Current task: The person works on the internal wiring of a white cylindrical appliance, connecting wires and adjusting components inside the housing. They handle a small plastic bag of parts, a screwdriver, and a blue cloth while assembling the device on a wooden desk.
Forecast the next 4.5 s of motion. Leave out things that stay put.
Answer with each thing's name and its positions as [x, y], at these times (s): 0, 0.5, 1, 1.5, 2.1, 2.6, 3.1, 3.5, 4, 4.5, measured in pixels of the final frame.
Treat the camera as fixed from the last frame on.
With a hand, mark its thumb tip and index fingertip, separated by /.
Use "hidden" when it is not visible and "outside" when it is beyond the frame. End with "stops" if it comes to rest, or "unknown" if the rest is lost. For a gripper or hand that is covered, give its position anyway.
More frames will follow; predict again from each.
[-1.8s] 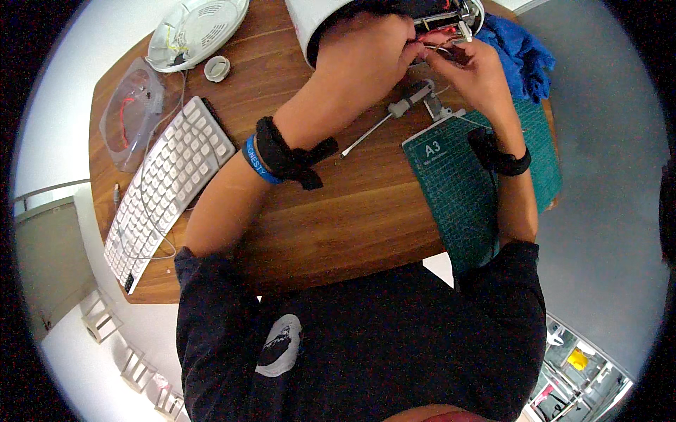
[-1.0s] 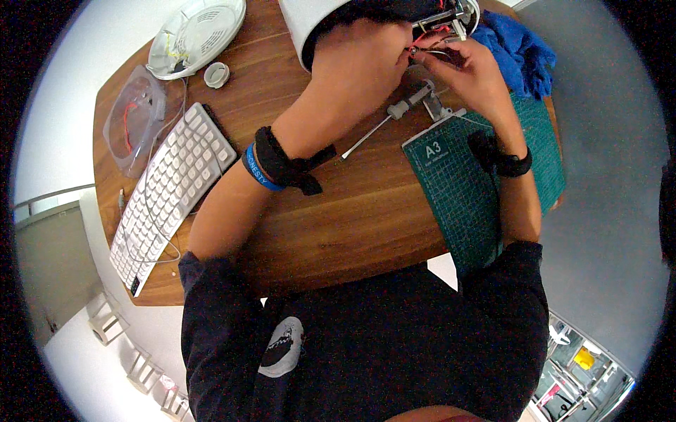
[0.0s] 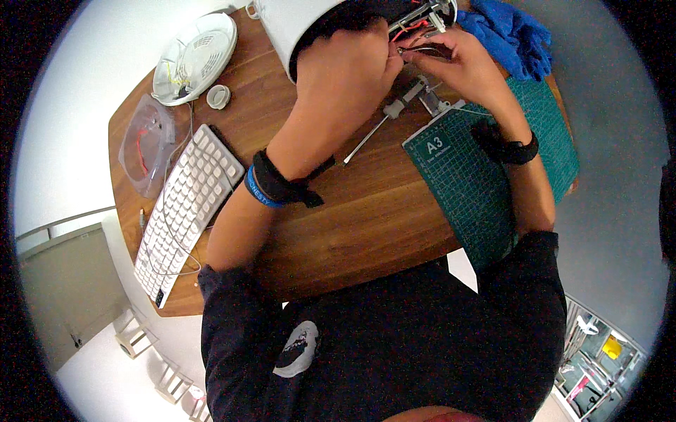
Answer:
grey-handled screwdriver: [393, 109] [393, 109] [393, 109] [393, 109] [393, 109] [393, 109] [393, 109] [393, 109] [419, 108] [480, 94]
white cylindrical appliance: [330, 16] [330, 16] [330, 16] [330, 16] [330, 16] [330, 16] [330, 16] [330, 16] [338, 6] [351, 5]
red and white wires: [413, 49] [417, 49] [414, 50] [415, 50] [415, 49] [418, 51] [422, 57] [420, 57] [422, 54] [434, 47]
left hand: [395, 51]/[378, 46] [404, 62]/[398, 50] [394, 55]/[388, 45] [400, 56]/[398, 44] [405, 57]/[401, 48] [404, 56]/[399, 47] [405, 59]/[400, 52] [401, 60]/[397, 51] [405, 60]/[401, 51] [411, 55]/[411, 45]
right hand: [409, 60]/[400, 45] [411, 60]/[402, 50] [409, 60]/[403, 53] [412, 69]/[406, 54] [410, 60]/[406, 52] [427, 53]/[426, 43] [448, 52]/[448, 45] [430, 123]/[411, 102] [435, 103]/[419, 91] [487, 108]/[482, 85]

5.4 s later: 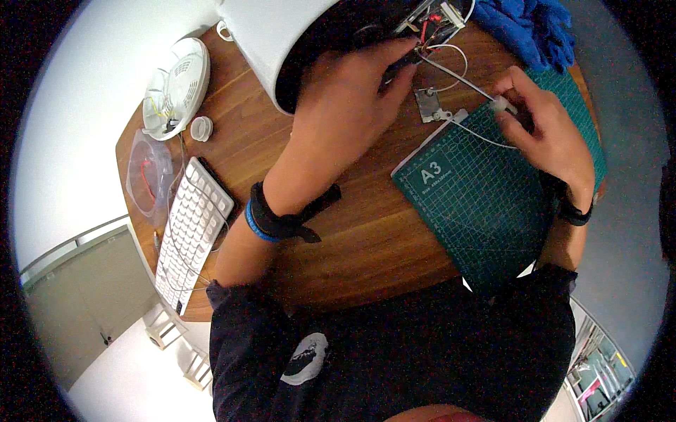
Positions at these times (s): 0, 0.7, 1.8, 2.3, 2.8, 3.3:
grey-handled screwdriver: [500, 104] [482, 41] [440, 43] [429, 49] stops
white cylindrical appliance: [308, 32] [301, 24] [252, 44] [256, 43] [254, 46] [252, 49]
red and white wires: [433, 46] [428, 47] [377, 23] stops
left hand: [410, 72]/[411, 45] [416, 80]/[411, 47] [373, 65]/[357, 39] [373, 67]/[355, 46] [375, 66]/[355, 41] [375, 68]/[351, 49]
right hand: [500, 114]/[500, 93] [449, 35]/[447, 21] [448, 51]/[451, 36] [435, 57]/[434, 45] stops

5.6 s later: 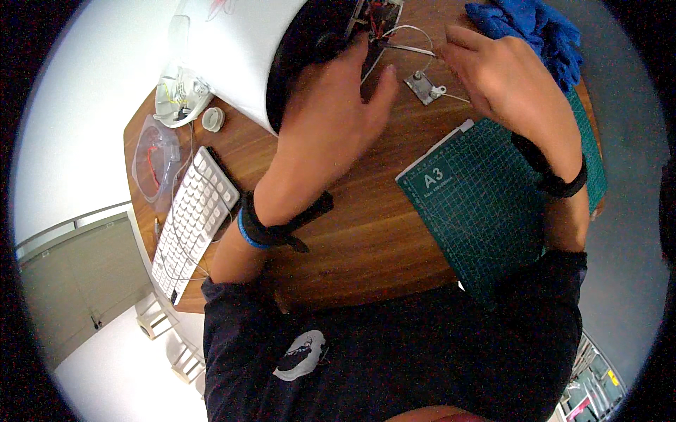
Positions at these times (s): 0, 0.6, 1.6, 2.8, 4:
right hand: [464, 69]/[449, 50] [468, 59]/[441, 34] [449, 53]/[444, 39] [463, 57]/[444, 35] [434, 48]/[448, 41]

